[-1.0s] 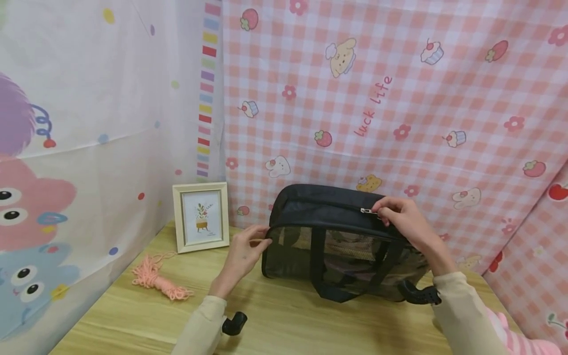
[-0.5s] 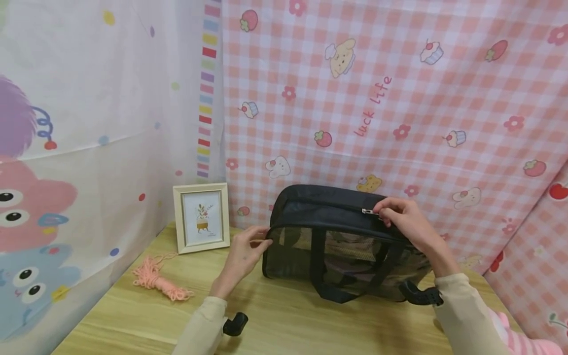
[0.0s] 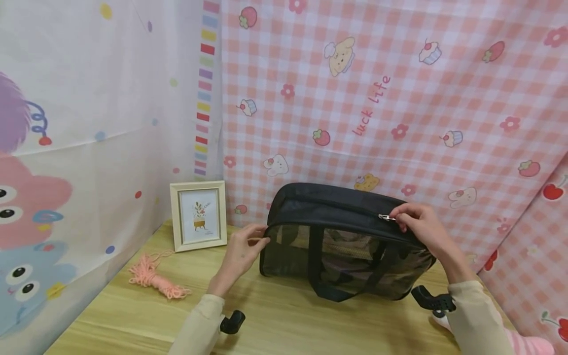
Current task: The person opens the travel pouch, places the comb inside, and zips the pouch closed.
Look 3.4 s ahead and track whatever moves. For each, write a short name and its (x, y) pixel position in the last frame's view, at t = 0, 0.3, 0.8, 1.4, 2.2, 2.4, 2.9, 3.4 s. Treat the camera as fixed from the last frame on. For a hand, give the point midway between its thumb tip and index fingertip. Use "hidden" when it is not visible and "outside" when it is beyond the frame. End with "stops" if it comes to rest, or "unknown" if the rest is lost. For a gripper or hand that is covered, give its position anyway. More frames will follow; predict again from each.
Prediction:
right hand: (385, 212) (387, 214) (403, 220) (412, 224) (423, 233) (426, 236) (428, 241) unknown

